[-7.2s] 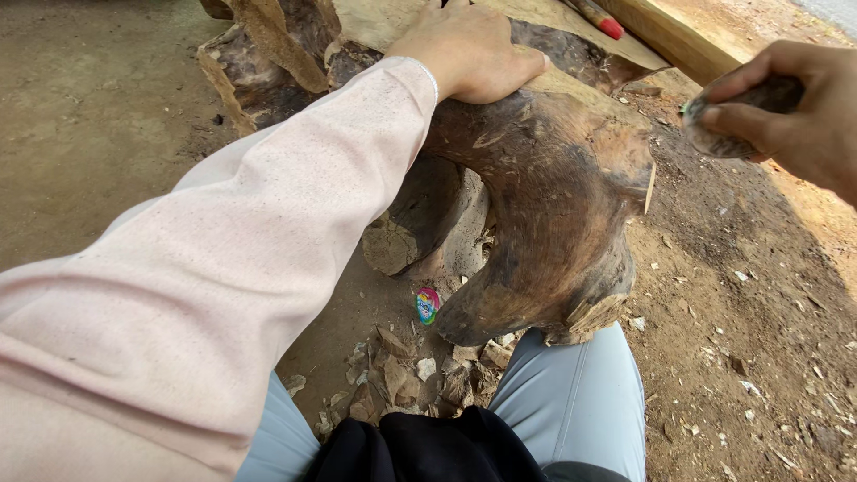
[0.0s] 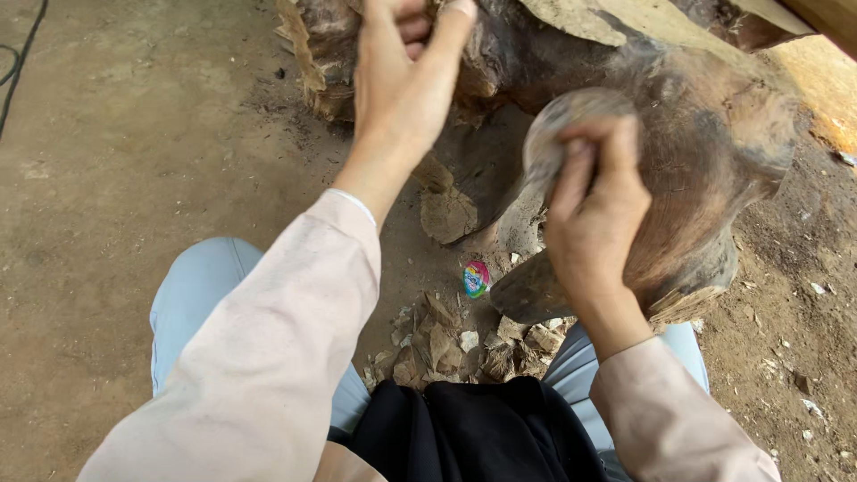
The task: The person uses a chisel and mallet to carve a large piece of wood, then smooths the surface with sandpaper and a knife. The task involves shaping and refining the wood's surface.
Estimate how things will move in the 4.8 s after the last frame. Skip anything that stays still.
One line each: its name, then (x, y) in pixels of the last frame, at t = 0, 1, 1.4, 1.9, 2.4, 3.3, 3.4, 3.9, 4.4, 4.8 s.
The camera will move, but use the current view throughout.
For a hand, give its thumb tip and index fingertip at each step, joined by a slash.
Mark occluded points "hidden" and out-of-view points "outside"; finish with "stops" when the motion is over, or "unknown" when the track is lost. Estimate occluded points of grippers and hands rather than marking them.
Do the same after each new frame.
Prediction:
round sanding disc: (578, 137) (525, 95) (545, 111) (570, 114) (594, 117) (634, 109) (613, 157) (569, 193) (581, 197) (581, 194)
right hand: (577, 142)/(566, 137) (545, 90)/(531, 96) (573, 102)/(552, 101) (584, 123)/(569, 123) (602, 121)/(585, 125) (637, 105)/(618, 112) (606, 130)/(591, 136) (594, 177)/(580, 178) (582, 165)/(568, 163) (580, 170)/(571, 170)

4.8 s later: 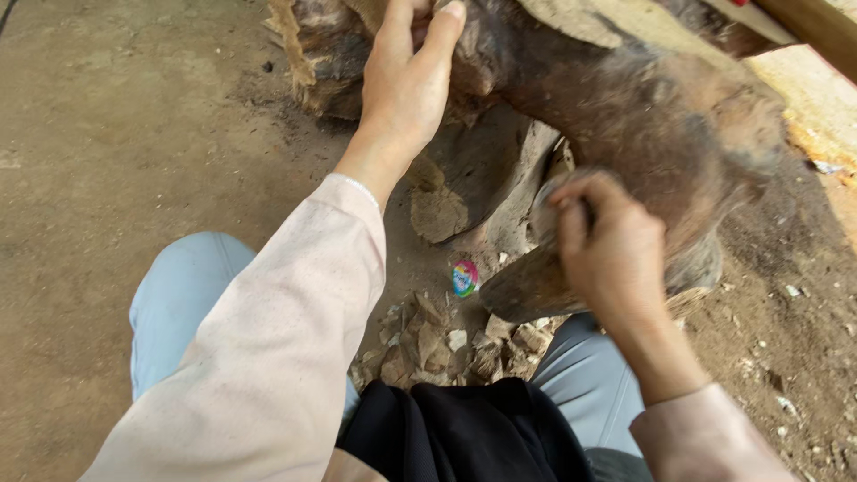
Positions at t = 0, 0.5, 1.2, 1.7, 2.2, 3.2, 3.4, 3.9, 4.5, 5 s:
round sanding disc: (573, 209) (564, 196) (573, 128) (486, 213) (518, 228) (562, 209) (563, 212) (557, 212) stops
long-handled knife with black rubber binding: (817, 29) (817, 29) outside (775, 189) (830, 476) (723, 367) (737, 394) (745, 356) (762, 315) (749, 306)
left hand: (456, 6)/outside (502, 147)/(490, 175) (558, 108)/(538, 124) (479, 205)/(478, 206) (530, 227)/(537, 174) (656, 220)/(576, 197) (655, 224)/(575, 200) (641, 220)/(573, 200) (633, 208)/(571, 201) (623, 200)/(572, 207)
right hand: (573, 186)/(564, 185) (586, 202)/(589, 175) outside (768, 94)/(769, 74) (803, 314)/(780, 293) (736, 404)/(704, 388) (744, 414)/(715, 407) (745, 385)/(739, 385) (760, 337)/(755, 332) (742, 333)/(742, 318)

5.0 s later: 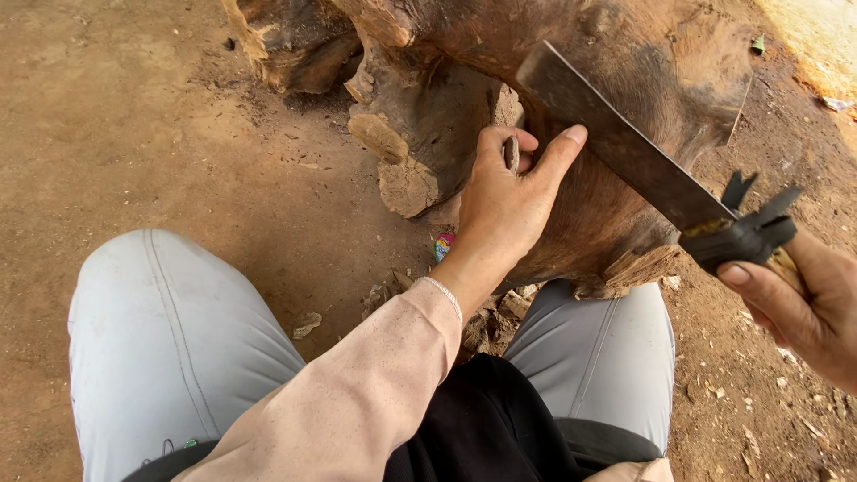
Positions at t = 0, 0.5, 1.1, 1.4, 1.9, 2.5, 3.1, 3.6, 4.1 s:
long-handled knife with black rubber binding: (727, 242) (739, 257) (721, 274) (734, 298) (739, 251) (717, 267) (738, 294) (720, 281) (729, 244)
right hand: (724, 273)/(726, 258) (732, 292)/(736, 279) (717, 306)/(726, 296) (727, 333)/(739, 340) (732, 286)/(746, 293) (721, 306)/(739, 321) (737, 316)/(735, 324) (720, 319)/(736, 332) (716, 287)/(735, 279)

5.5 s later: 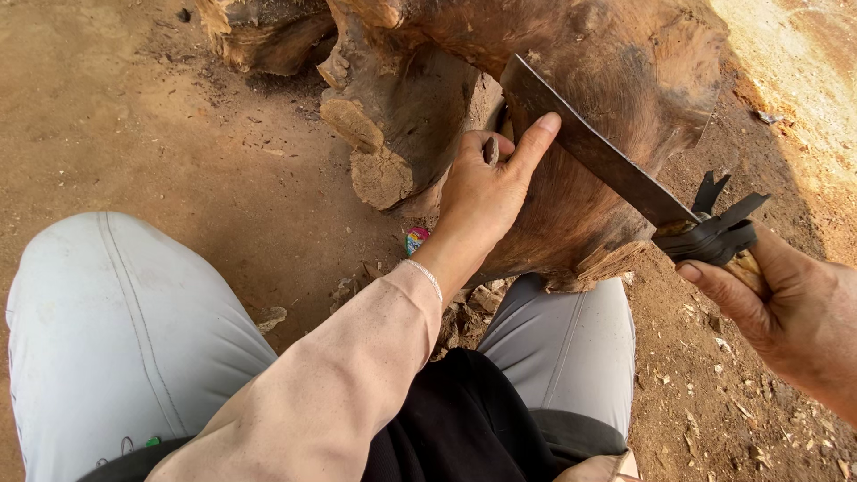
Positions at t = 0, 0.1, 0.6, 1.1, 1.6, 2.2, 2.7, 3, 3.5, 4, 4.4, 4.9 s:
round sanding disc: (491, 151) (491, 152) (482, 151) (474, 154) (479, 148) (472, 151) (476, 218) (466, 211) (476, 210) (472, 173) (470, 163) (478, 168)
long-handled knife with black rubber binding: (700, 241) (699, 238) (681, 216) (663, 210) (680, 209) (654, 202) (620, 219) (611, 180) (600, 192) (612, 216) (615, 230) (664, 259)
left hand: (554, 126)/(516, 154) (551, 123)/(514, 152) (518, 110)/(492, 147) (513, 115)/(485, 145) (524, 108)/(502, 147) (504, 102)/(490, 145) (485, 116)/(489, 163) (472, 110)/(482, 156) (481, 112)/(489, 152) (507, 123)/(496, 153) (509, 125)/(497, 153) (534, 143)/(506, 168)
right hand: (687, 283)/(707, 270) (686, 276)/(707, 267) (666, 250)/(692, 238) (652, 245)/(679, 240) (670, 252)/(690, 245) (650, 244)/(674, 239) (627, 262)/(640, 222) (625, 228)/(634, 176) (610, 237)/(607, 205) (622, 262)/(634, 221) (614, 268)/(626, 227) (661, 289)/(674, 268)

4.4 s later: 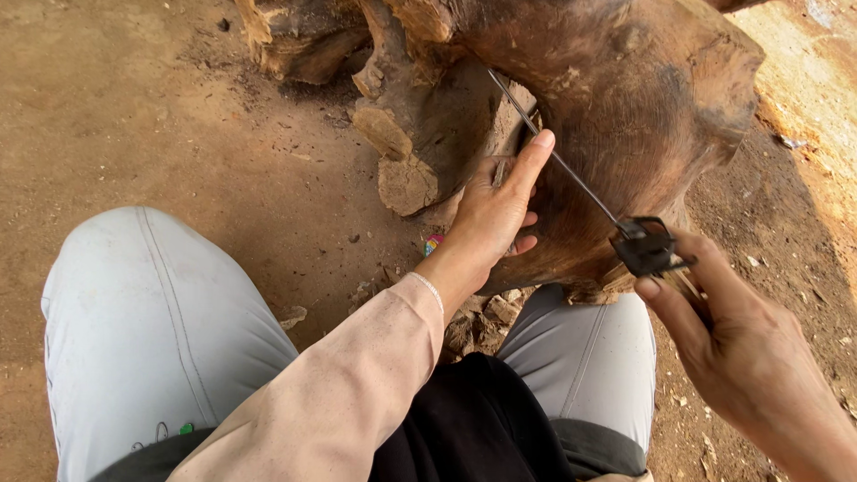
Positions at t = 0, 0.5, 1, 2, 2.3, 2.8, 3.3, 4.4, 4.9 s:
long-handled knife with black rubber binding: (644, 248) (693, 279) (679, 250) (673, 245) (649, 237) (623, 211) (622, 220) (599, 241) (685, 148)
left hand: (544, 140)/(526, 167) (569, 159)/(536, 182) (573, 148)/(538, 176) (572, 142)/(537, 171) (562, 131)/(530, 160) (543, 124)/(513, 150) (547, 125)/(523, 155) (551, 138)/(538, 165) (548, 135)/(534, 159)
right hand: (642, 286)/(655, 246) (690, 309)/(703, 289) (689, 301)/(707, 275) (681, 300)/(698, 272) (652, 279)/(663, 255) (628, 257)/(649, 229) (626, 261)/(645, 230) (588, 267)/(600, 246) (692, 188)/(681, 156)

